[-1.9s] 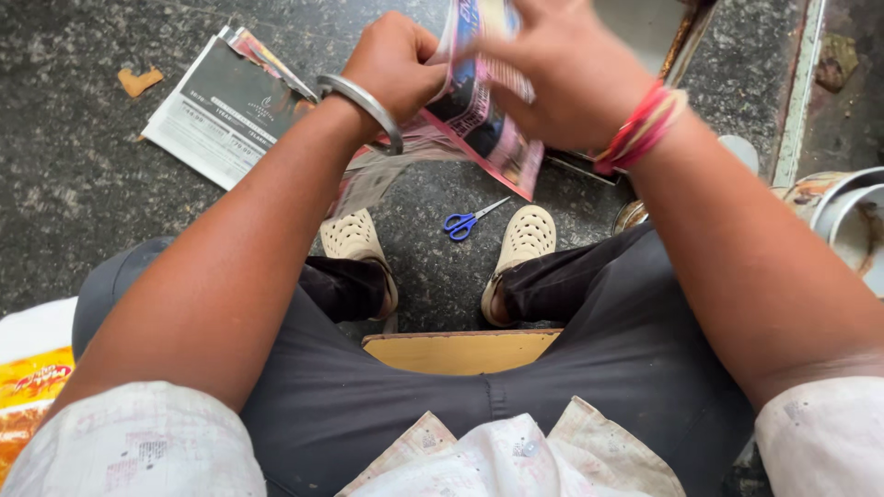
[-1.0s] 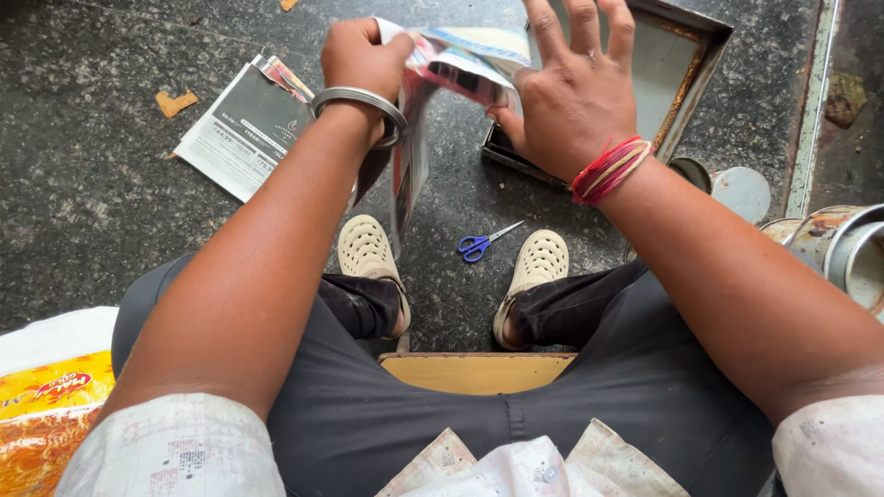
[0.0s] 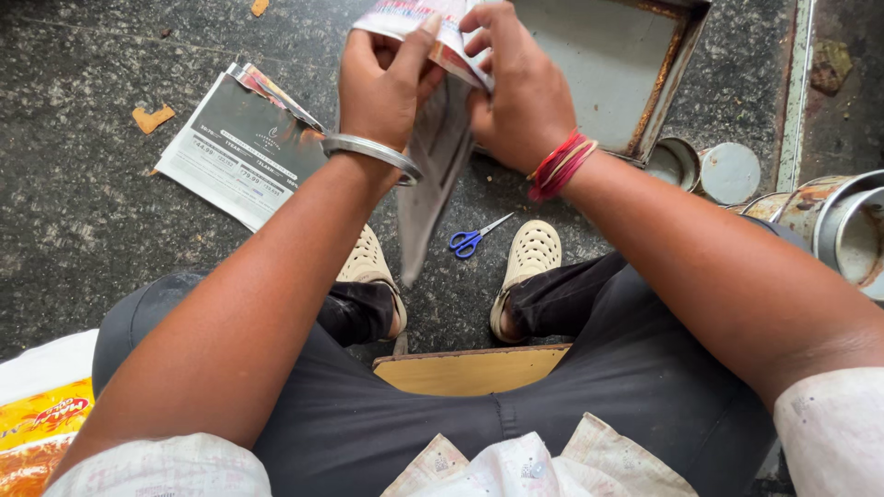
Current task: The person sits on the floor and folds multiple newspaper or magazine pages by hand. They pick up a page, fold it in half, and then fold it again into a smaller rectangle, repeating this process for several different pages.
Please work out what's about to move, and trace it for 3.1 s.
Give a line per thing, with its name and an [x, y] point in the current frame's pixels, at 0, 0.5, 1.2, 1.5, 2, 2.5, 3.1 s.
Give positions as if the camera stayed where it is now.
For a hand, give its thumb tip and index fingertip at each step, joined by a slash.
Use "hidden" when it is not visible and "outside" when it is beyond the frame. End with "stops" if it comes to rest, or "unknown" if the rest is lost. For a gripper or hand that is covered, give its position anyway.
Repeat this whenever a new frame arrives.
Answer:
pink and blue printed newspaper sheet: [439, 110] [491, 177] [446, 180] [447, 174] [431, 181] [460, 192] [466, 225]
left hand: [430, 27]/[408, 18] [443, 112]/[452, 55] [407, 158]/[434, 140] [422, 139]/[435, 116] [420, 143]/[416, 101] [409, 144]/[430, 136] [456, 190]/[452, 158]
right hand: [473, 85]/[470, 25] [499, 103]/[470, 63] [515, 140]/[483, 143] [495, 145]/[485, 118] [469, 149]/[475, 119] [505, 157]/[480, 142] [487, 181]/[486, 153]

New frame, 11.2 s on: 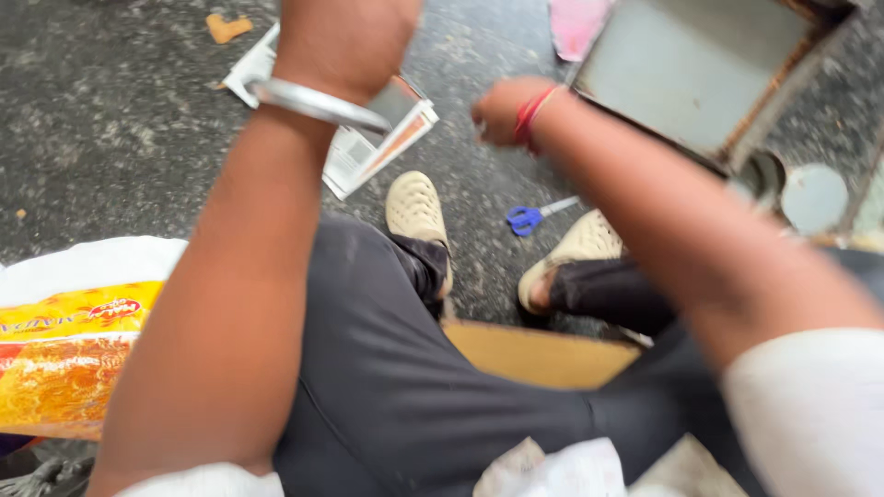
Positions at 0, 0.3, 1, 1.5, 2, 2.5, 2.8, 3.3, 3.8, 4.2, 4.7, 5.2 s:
newspaper with black and white advert: [362, 141] [361, 107] [359, 26] [548, 25] outside outside outside outside outside [637, 45] [621, 22] outside
right hand: [469, 149]/[468, 130] [371, 138]/[358, 115] [374, 95]/[377, 83] outside outside [606, 50]/[587, 1] [646, 38]/[624, 14] [628, 30]/[639, 4] [627, 48]/outside [595, 102]/[635, 53] outside outside

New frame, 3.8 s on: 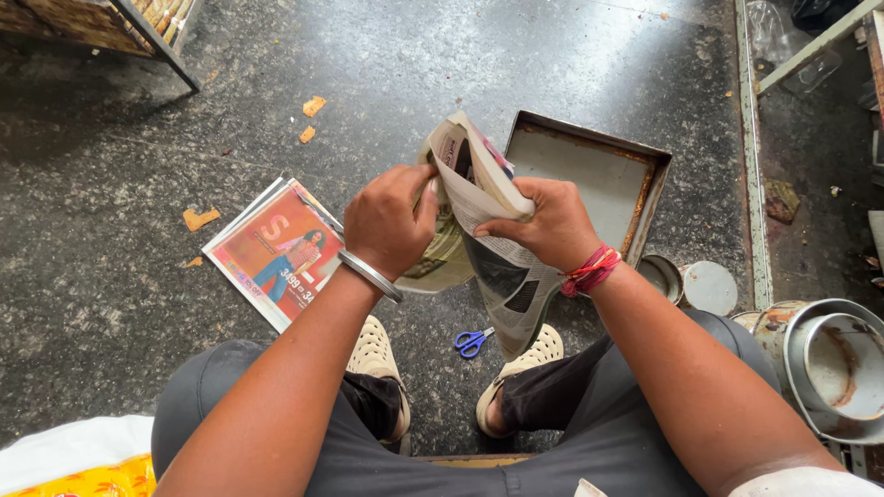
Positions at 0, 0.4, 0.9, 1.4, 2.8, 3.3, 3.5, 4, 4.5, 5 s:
newspaper with black and white advert: [477, 221] [468, 243] [461, 226] [469, 199] [479, 269] [478, 268] [474, 260] [452, 242] [370, 234] [467, 191]
left hand: [433, 183]/[435, 171] [430, 192]/[414, 171] [414, 182]/[415, 177] [418, 189]/[425, 185] [440, 194]/[439, 190] [438, 190]/[438, 185] [423, 175]/[419, 176] [364, 130]/[357, 139] [311, 100]/[314, 126] [446, 191]/[452, 199]
right hand: [480, 232]/[487, 198] [471, 267]/[492, 231] [521, 189]/[521, 181] [563, 170]/[558, 175] [531, 185]/[532, 190] [537, 178]/[537, 185] [553, 168]/[556, 174] [626, 126]/[632, 141] [602, 125]/[613, 138] [468, 227]/[474, 205]

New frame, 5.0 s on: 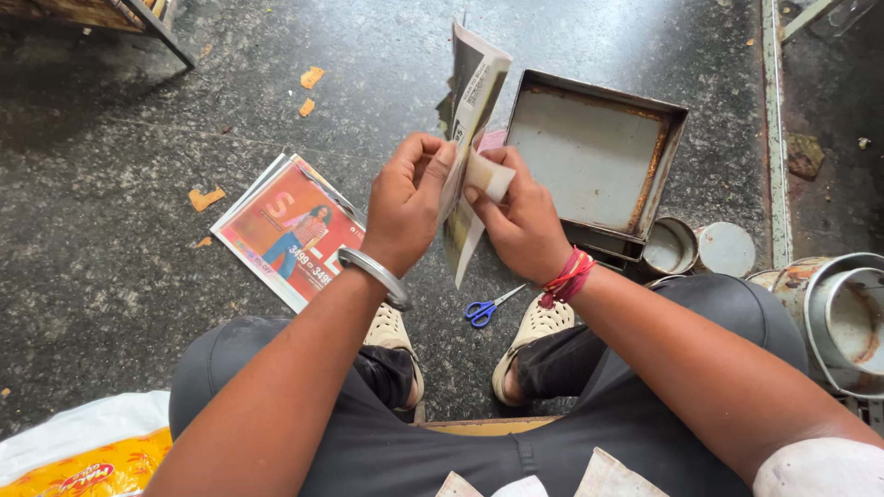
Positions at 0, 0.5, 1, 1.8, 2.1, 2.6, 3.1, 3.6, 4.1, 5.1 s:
newspaper with black and white advert: [467, 145] [434, 135] [435, 159] [481, 163] [477, 193] [482, 208] [473, 174] [468, 210] [445, 194] [429, 184]
newspaper with red SALE advert: [290, 232] [290, 232] [290, 232] [290, 232] [290, 232] [290, 232] [290, 232] [290, 232] [299, 228] [282, 196]
left hand: [447, 151]/[454, 160] [463, 176]/[455, 177] [466, 181]/[455, 182] [469, 202]/[456, 196] [485, 209]/[470, 152] [456, 172]/[460, 177] [475, 199]/[473, 157] [452, 222]/[442, 158] [338, 264]/[331, 257] [254, 203]/[246, 203]
right hand: [471, 188]/[477, 165] [451, 210]/[466, 162] [469, 191]/[461, 159] [503, 146]/[495, 135] [488, 162]/[484, 150] [498, 149]/[497, 151] [487, 162]/[478, 161] [487, 157]/[485, 157] [480, 126]/[473, 126] [478, 128]/[472, 127]

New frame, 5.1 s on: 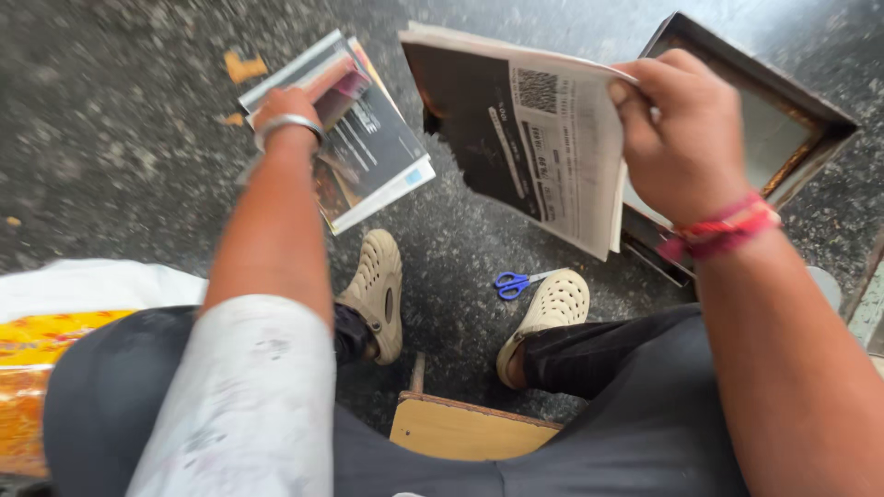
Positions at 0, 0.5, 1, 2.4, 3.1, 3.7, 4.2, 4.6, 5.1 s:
newspaper with black and white advert: [522, 135] [611, 126] [541, 194] [503, 226] [494, 207] [513, 215] [524, 208] [497, 225] [453, 67]
newspaper with red SALE advert: [331, 90] [401, 50] [419, 143] [544, 75] [505, 117] [510, 265] [533, 244] [492, 254] [472, 320]
left hand: [297, 90]/[289, 86] [359, 26]/outside [411, 57]/[420, 24] [468, 148]/[520, 68] [525, 173]/[524, 116] [527, 189]/[531, 97] [517, 184]/[537, 93] [503, 146]/[505, 128] [517, 169]/[503, 158]
right hand: [616, 79]/[608, 75] [720, 22]/outside [580, 126]/[537, 107] [572, 148]/[538, 123] [527, 165]/[526, 129] [528, 166]/[520, 134] [559, 139]/[539, 120] [527, 164]/[526, 118] [498, 210]/[499, 150]

